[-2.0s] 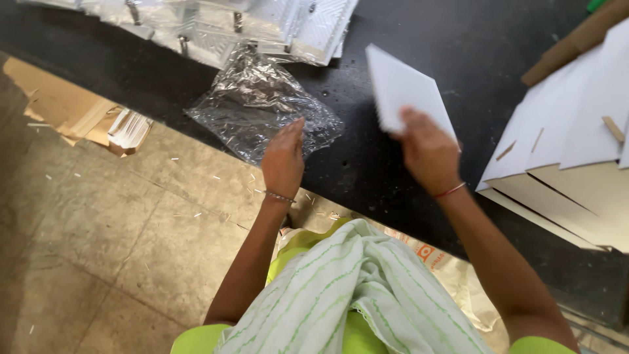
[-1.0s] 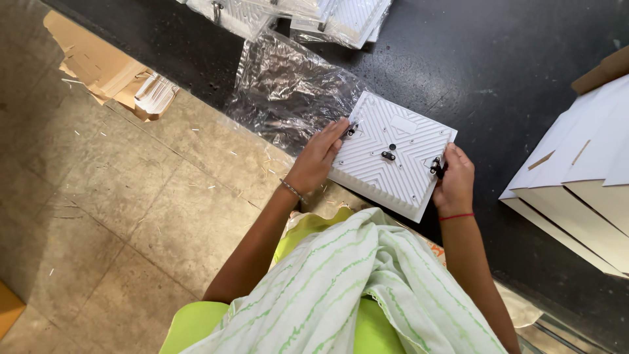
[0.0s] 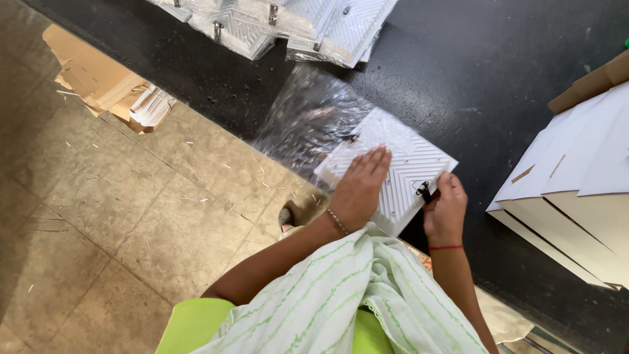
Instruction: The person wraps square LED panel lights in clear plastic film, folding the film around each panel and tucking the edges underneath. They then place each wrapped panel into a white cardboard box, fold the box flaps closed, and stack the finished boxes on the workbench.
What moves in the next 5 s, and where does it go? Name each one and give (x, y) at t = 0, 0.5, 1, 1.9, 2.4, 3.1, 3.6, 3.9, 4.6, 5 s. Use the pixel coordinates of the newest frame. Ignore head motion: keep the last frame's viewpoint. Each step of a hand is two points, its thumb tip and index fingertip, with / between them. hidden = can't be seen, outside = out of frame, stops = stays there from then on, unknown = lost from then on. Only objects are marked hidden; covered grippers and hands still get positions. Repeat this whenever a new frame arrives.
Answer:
square white LED panel: (387, 169) (384, 153) (377, 139) (341, 139) (344, 138) (344, 142) (342, 143) (344, 139) (368, 130) (440, 92)
clear plastic bag: (319, 128) (392, 158) (387, 152) (347, 128) (347, 133) (347, 136) (344, 139) (346, 136) (369, 129) (443, 89)
left hand: (372, 179)/(385, 148) (422, 222)/(455, 197) (352, 170)/(376, 149) (331, 86)/(329, 87) (359, 87)/(360, 79) (355, 108)/(360, 87) (388, 110)/(394, 108) (357, 106)/(362, 108) (314, 88)/(320, 56) (258, 89)/(263, 70)
right hand: (445, 172)/(434, 170) (440, 168)/(430, 164) (427, 153)/(421, 148) (383, 99)/(373, 100) (369, 115)/(364, 114) (372, 108)/(365, 115) (386, 126)/(379, 110) (376, 110)/(368, 115) (405, 119)/(411, 116) (473, 120)/(477, 126)

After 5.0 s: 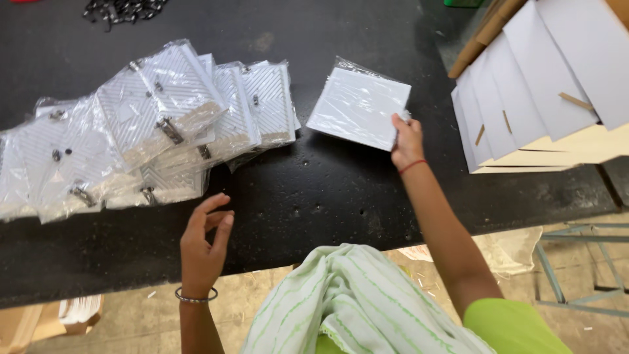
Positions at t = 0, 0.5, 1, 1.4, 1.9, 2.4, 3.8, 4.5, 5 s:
square white LED panel: (359, 108) (340, 94) stops
clear plastic bag: (359, 104) (341, 92) stops
stack of open white boxes: (545, 93) (545, 93) (545, 93) (531, 95) (525, 137) outside outside stops
white cardboard box: (595, 49) (595, 49) (595, 49) (549, 56) (546, 107) outside outside outside outside
left hand: (228, 218)/(220, 199) (263, 220)/(266, 206) (355, 208)/(359, 191) (439, 122)/(426, 109) (456, 182)/(436, 160) (545, 148)/(511, 134) (604, 139)/(586, 117) (554, 163)/(553, 157) outside
right hand: (395, 111)/(400, 112) (450, 134)/(470, 112) outside (602, 131)/(565, 124) (576, 186)/(555, 173) outside outside outside outside

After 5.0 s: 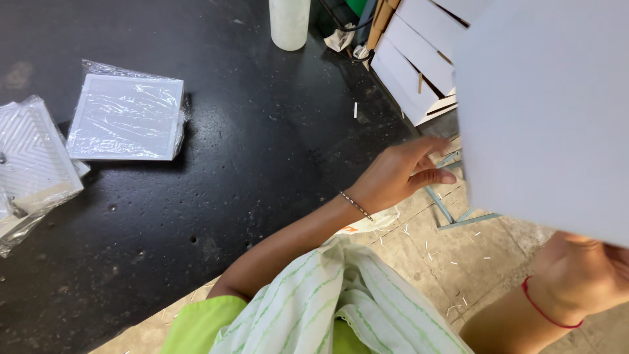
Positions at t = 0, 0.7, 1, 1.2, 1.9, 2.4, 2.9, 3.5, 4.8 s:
square white LED panel: (126, 116) (124, 114) (123, 111) (111, 106) (172, 158) (252, 141) (254, 148) (254, 148) hidden
clear plastic bag: (128, 112) (124, 110) (123, 107) (111, 103) (173, 158) (252, 139) (253, 146) (253, 146) hidden
white cardboard box: (545, 123) (303, 150) (286, 132) (279, 124) (268, 135) (256, 142) stops
left hand: (447, 181)/(444, 144) (183, 153)/(175, 120) (171, 145)/(174, 124) (152, 121)/(150, 104) (61, 129)/(71, 127) (193, 100)/(198, 93) (157, 98)/(117, 96) (187, 94)/(153, 67) (212, 191)/(164, 149)
right hand: (569, 220)/(581, 215) (329, 209)/(326, 198) (298, 181)/(288, 178) (291, 170)/(281, 167) (265, 203)/(259, 194) (320, 186)/(315, 180) (326, 82)/(327, 70) (296, 73)/(289, 42) (328, 146)/(318, 102)

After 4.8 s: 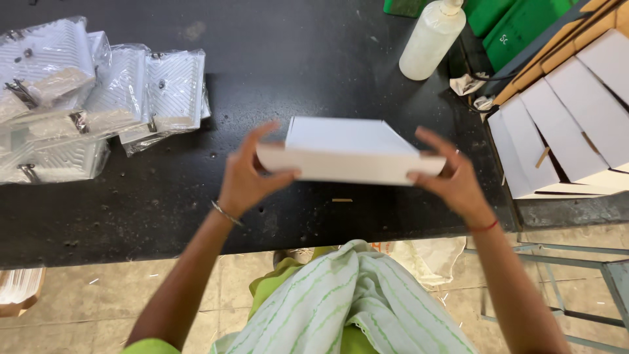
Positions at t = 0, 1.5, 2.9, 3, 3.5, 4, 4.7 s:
white cardboard box: (346, 149) (352, 103) (343, 113) (343, 112) (359, 118) (352, 173) (328, 52)
left hand: (294, 176)/(275, 126) (293, 42)/(287, 51) (351, 68)/(333, 60) (348, 69)/(331, 64) (361, 89)/(341, 78) (315, 204)/(303, 160) (248, 199)/(238, 175)
right hand: (413, 180)/(422, 135) (425, 75)/(426, 52) (460, 201)/(479, 218) (446, 204)/(462, 212) (400, 233)/(396, 229) (380, 205)/(366, 198) (368, 159)/(366, 148)

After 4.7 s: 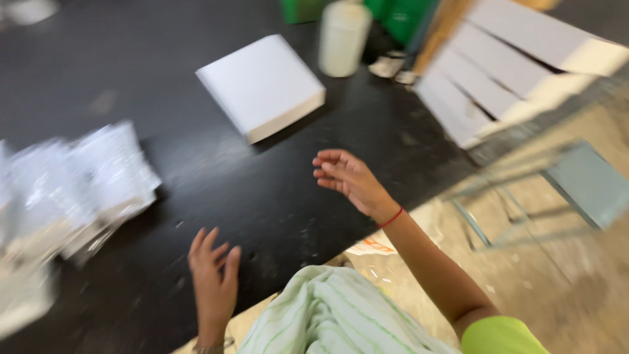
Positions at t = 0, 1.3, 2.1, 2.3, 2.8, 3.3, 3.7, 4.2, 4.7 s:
white cardboard box: (545, 34) (378, 161) (300, 202) (300, 202) (300, 202) (300, 202) (304, 186) stops
plastic-wrapped LED panel: outside outside outside outside (156, 239) (327, 165) (301, 182) (300, 188) (300, 188)
left hand: (235, 250)/(214, 230) (10, 235)/outside (28, 222)/(21, 208) (56, 257)/(50, 244) outside (259, 227)/(232, 210) (274, 226)/(250, 201) (209, 160)/(157, 149) (237, 146)/(207, 128)
right hand: (333, 164)/(326, 155) (374, 209)/(387, 204) (146, 229)/(143, 236) (52, 205)/(58, 220) (211, 229)/(199, 206) (358, 155)/(351, 143) (329, 174)/(330, 161) (333, 104)/(341, 80) (324, 115)/(327, 104)

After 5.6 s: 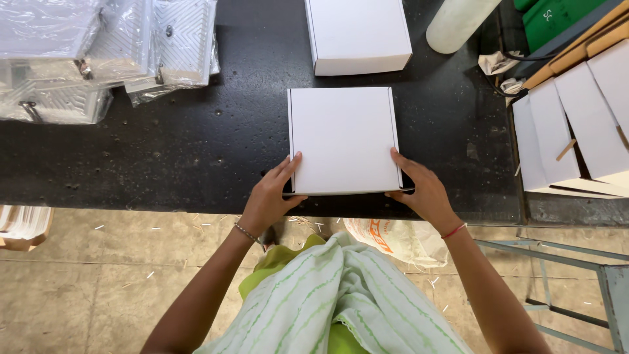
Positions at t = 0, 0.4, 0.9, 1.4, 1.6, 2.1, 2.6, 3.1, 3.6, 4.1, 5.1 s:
white cardboard box: (344, 141) (336, 129) (336, 73) (337, 69) (337, 70) (332, 65) (340, 71) (350, 121) (348, 125) outside (360, 6)
left hand: (304, 198)/(300, 154) (274, 146)/(249, 98) (276, 48)/(267, 30) outside outside (279, 51)/(274, 36) (346, 26)/(330, 11) (339, 119)/(327, 65) (242, 174)/(235, 144) (193, 177)/(190, 154) (259, 187)/(259, 170)
right hand: (388, 195)/(392, 151) (403, 159)/(412, 115) (423, 71)/(425, 44) (427, 33)/(426, 19) (426, 36)/(425, 16) (413, 68)/(416, 60) (403, 89)/(417, 75) (374, 174)/(343, 162) (376, 174)/(371, 169) (393, 24)/(390, 33) (616, 126)/outside

